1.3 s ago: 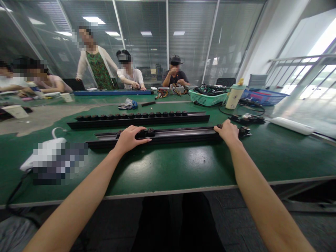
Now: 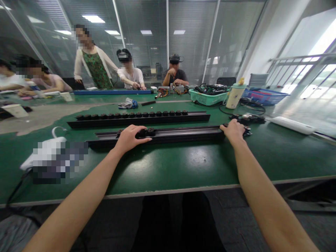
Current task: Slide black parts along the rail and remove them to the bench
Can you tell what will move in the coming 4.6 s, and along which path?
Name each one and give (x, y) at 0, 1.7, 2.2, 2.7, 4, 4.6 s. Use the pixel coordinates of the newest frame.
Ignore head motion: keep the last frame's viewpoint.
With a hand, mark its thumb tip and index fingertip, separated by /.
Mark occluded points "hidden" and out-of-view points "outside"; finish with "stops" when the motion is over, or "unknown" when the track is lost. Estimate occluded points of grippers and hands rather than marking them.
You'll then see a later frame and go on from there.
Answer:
black plastic socket module: (228, 127) hidden (246, 129) stops

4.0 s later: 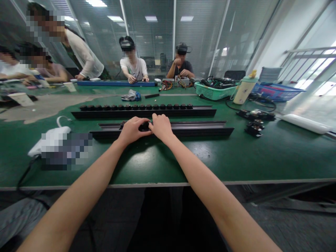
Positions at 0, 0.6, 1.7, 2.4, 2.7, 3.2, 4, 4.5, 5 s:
black plastic socket module: (153, 125) (154, 126) (157, 126) (159, 125) stops
right hand: (151, 123)/(153, 120) (153, 123)/(155, 120) (156, 123)/(158, 120) (158, 123)/(160, 120) stops

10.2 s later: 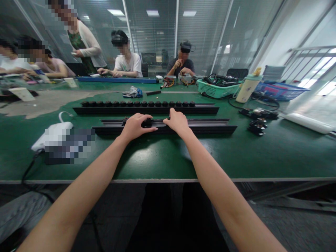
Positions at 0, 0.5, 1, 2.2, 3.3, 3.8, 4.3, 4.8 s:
black plastic socket module: (169, 121) (169, 121) (172, 121) (172, 120) (174, 121) (175, 121) (177, 121) (178, 121)
right hand: (166, 120)/(170, 116) (167, 120)/(170, 116) (170, 120)/(172, 116) (170, 119)/(173, 115) (173, 119)/(176, 115) (174, 118)/(177, 115) (175, 118)/(177, 115) (177, 118)/(179, 115)

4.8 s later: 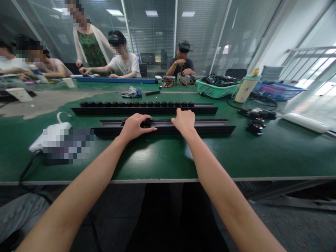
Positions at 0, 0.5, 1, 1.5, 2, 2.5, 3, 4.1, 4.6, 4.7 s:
black plastic socket module: (177, 121) (179, 121) (181, 120) (181, 120) (182, 120) (182, 120) (183, 120) stops

